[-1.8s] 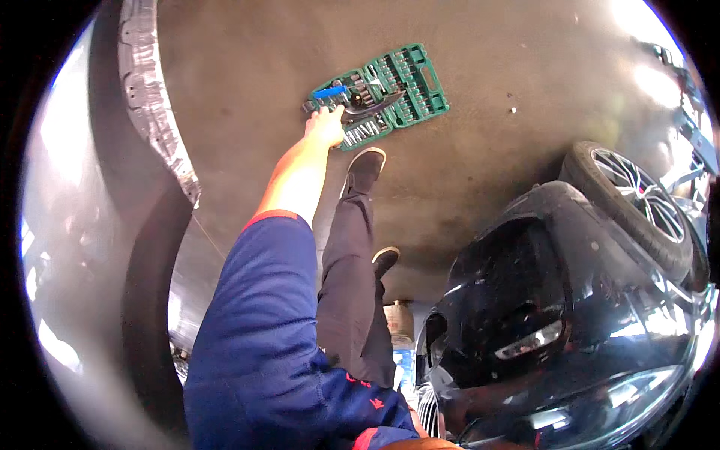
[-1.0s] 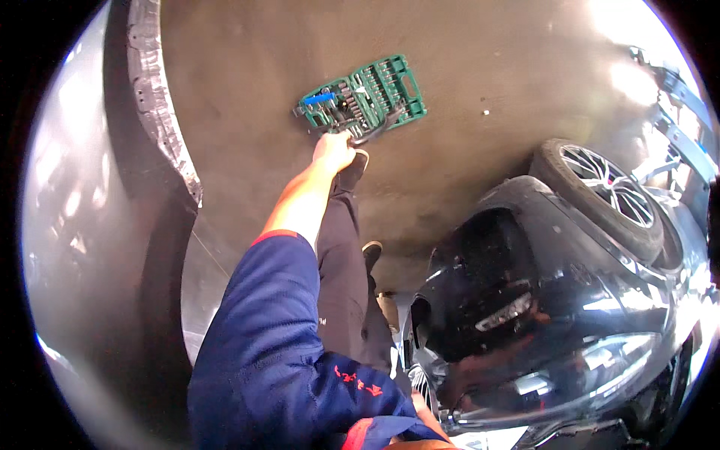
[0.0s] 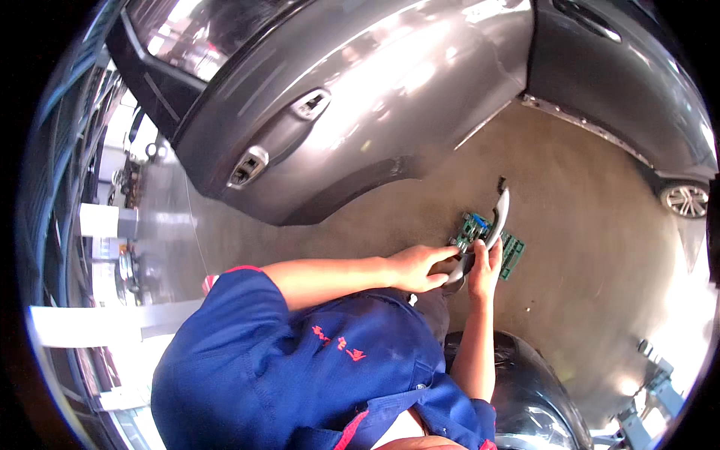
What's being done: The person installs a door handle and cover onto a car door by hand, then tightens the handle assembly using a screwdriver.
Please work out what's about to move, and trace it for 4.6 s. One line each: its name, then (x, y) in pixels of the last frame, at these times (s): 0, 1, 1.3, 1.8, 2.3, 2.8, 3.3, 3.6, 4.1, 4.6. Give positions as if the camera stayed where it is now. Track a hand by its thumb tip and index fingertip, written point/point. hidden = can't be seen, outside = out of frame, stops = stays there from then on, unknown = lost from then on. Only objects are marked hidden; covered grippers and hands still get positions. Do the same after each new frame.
gray curved car door handle: (491, 236) (352, 158) (354, 151) (314, 159) (292, 160) (288, 158) (289, 155) (295, 153) (298, 148) (298, 144)
gray car door: (332, 90) (332, 90) (265, 108) (264, 110) (249, 115) (254, 111) (262, 111) (261, 109) (267, 105) (268, 107)
left hand: (442, 280)/(458, 254) (229, 204)/(224, 175) (239, 205)/(229, 175) (257, 205)/(230, 175) (258, 201)/(220, 175) (253, 182)/(224, 157) (254, 188)/(232, 158) (261, 188)/(232, 158) (265, 187)/(233, 160) (264, 183)/(232, 158)
right hand: (478, 243)/(485, 230) (350, 161)/(352, 156) (346, 151)/(352, 148) (308, 150)/(317, 147) (286, 139)/(298, 141) (285, 139)/(294, 143) (286, 132)/(294, 133) (294, 125)/(304, 128) (301, 116)/(309, 122) (304, 108)/(311, 114)

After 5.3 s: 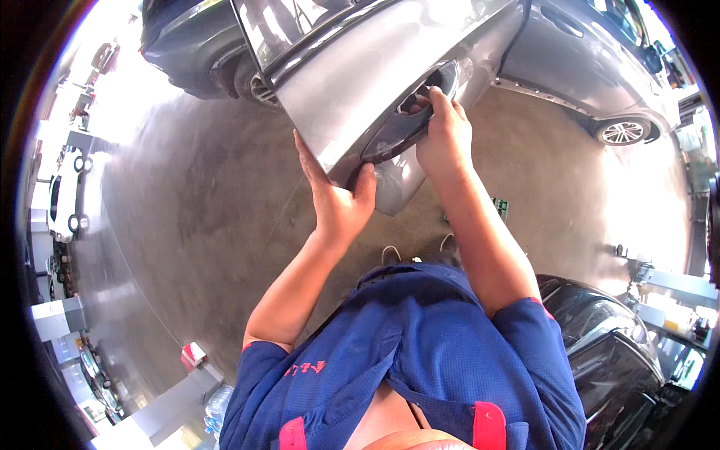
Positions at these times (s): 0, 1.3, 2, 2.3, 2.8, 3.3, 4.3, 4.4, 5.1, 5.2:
gray curved car door handle: (419, 121) (421, 123) (438, 118) (447, 129) (434, 130) (430, 132) (439, 132) (438, 132) (425, 133) (417, 133)
gray car door: (388, 67) (358, 75) (397, 84) (404, 99) (390, 78) (384, 71) (379, 67) (378, 67) (345, 112) (292, 119)
left hand: (367, 170)/(299, 135) (270, 133)/(236, 77) (322, 147)/(251, 55) (335, 148)/(270, 62) (336, 137)/(265, 64) (349, 160)/(301, 122) (405, 211)/(393, 190) (404, 209)/(394, 187) (391, 189)/(393, 192) (371, 189)/(378, 191)
right hand: (433, 88)/(426, 88) (432, 86)/(429, 86) (444, 99)/(460, 101) (459, 96)/(468, 97) (433, 128)/(437, 118) (417, 123)/(435, 129) (430, 117)/(447, 123) (430, 117)/(446, 123) (453, 105)/(456, 107) (500, 103)/(492, 106)

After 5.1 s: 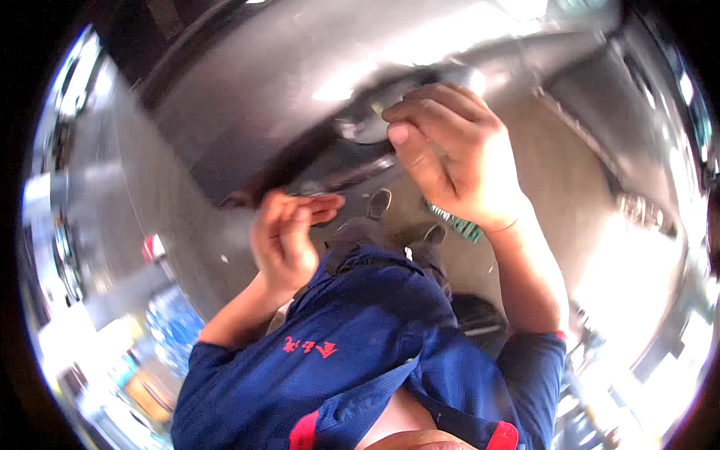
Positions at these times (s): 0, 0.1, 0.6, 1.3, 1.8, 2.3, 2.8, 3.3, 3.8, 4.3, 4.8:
gray curved car door handle: (377, 141) (377, 133) (235, 76) (243, 68) (255, 58) (175, 100) (170, 110) (374, 120) (337, 133) (351, 135) (366, 128)
gray car door: (349, 62) (286, 56) (349, 35) (382, 49) (382, 49) (382, 49) (350, 30) (394, 31) (420, 21) (355, 34) (355, 34)
small black handle cover: hidden hidden hidden (452, 200) (454, 201) (455, 210) (513, 185) (420, 232) (325, 206) (313, 209) (314, 206)
left hand: (296, 206)/(309, 202) (276, 197)/(296, 192) (180, 172)/(208, 166) (188, 140)/(201, 153) (240, 140)/(246, 148) (182, 164)/(196, 162) (154, 180)/(165, 176) (269, 167)/(302, 164) (302, 207)/(306, 184) (292, 209)/(302, 179) (312, 212)/(304, 174)
right hand: (404, 131)/(416, 130) (495, 145)/(485, 141) (459, 255)/(456, 255) (449, 205)/(453, 204) (451, 203)/(454, 205) (454, 208)/(456, 209) (516, 190)/(513, 184) (427, 253)/(413, 211) (302, 222)/(309, 197) (312, 217)/(308, 198) (334, 215)/(319, 205)

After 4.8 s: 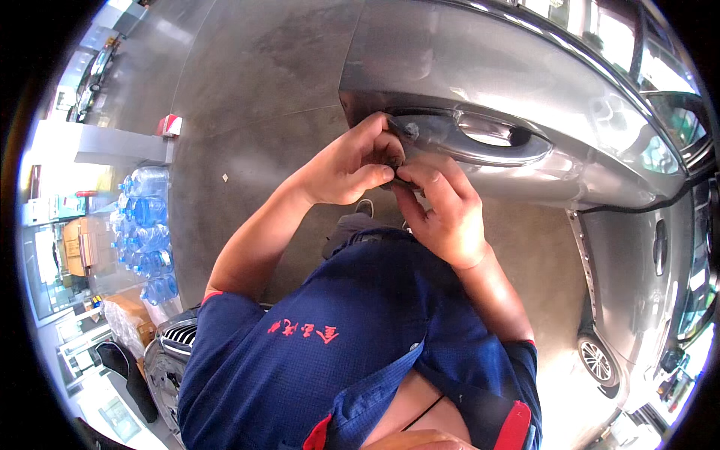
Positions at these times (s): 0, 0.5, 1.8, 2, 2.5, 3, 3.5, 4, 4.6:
gray curved car door handle: (470, 146) (466, 142) (475, 148) (474, 149) (468, 151) (466, 152) (466, 153) (465, 155) (466, 160)
small black handle cover: (395, 172) (396, 175) (357, 129) (374, 129) (396, 124) (401, 127) (408, 126) (409, 130) (412, 132)
left hand: (389, 175)/(399, 145) (385, 174)/(386, 147) (346, 138)/(354, 112) (358, 139)/(364, 110) (382, 135)/(380, 115) (380, 133)/(388, 121) (381, 134)/(396, 120) (380, 137)/(392, 123) (382, 148)/(394, 126)
right hand: (406, 189)/(409, 171) (441, 157)/(478, 151) (475, 177)/(493, 151) (475, 174)/(490, 152) (478, 180)/(493, 155) (478, 180)/(492, 155) (477, 179)/(488, 155) (475, 181)/(484, 157) (475, 187)/(484, 160)

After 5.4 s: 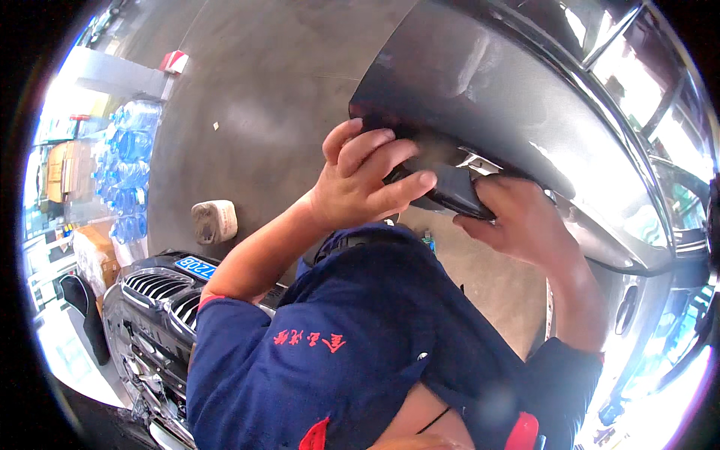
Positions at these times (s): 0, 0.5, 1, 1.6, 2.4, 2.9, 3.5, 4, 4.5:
gray curved car door handle: (468, 195) (466, 205) stops
left hand: (409, 182)/(427, 170) (417, 185)/(430, 176) (407, 197)/(421, 174) (406, 192)/(418, 178) (407, 187)/(421, 186) (406, 188)/(424, 184) (387, 184)/(420, 164) (388, 181)/(419, 165) (404, 165)/(420, 163)
right hand: (464, 223)/(485, 203) (465, 235)/(481, 212) stops

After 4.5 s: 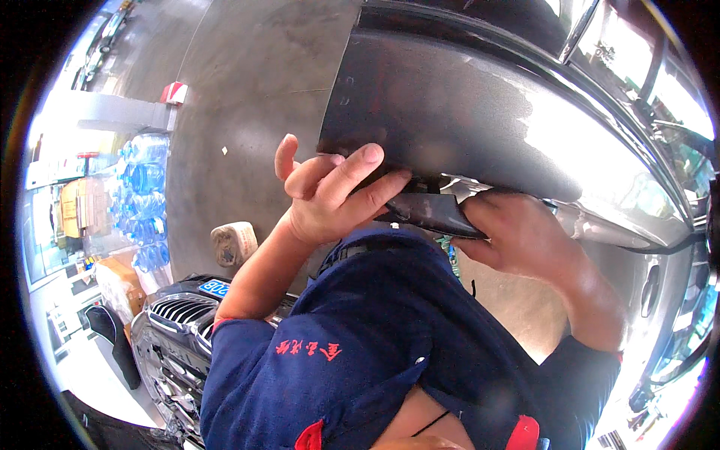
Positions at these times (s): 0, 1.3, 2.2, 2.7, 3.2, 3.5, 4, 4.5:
gray curved car door handle: (457, 215) (464, 211) (469, 214) (463, 211) (463, 211) (463, 206) (466, 211) (460, 188)
gray car door: (504, 128) (504, 128) (504, 128) (504, 128) (504, 128) (516, 133) (499, 146) (464, 99)
left hand: (387, 184)/(401, 180) (385, 176)/(380, 167) (386, 184)/(383, 183) (370, 184)/(395, 179) (337, 199)/(353, 181) (365, 204)/(364, 130) (343, 201)/(378, 125) (342, 129)/(373, 109)
right hand: (462, 247)/(476, 219) (461, 245)/(483, 223) (463, 249)/(482, 227) (461, 250)/(475, 222) (459, 252)/(474, 226) (457, 245)/(476, 221) (456, 232)/(473, 209) (390, 288)/(401, 288)

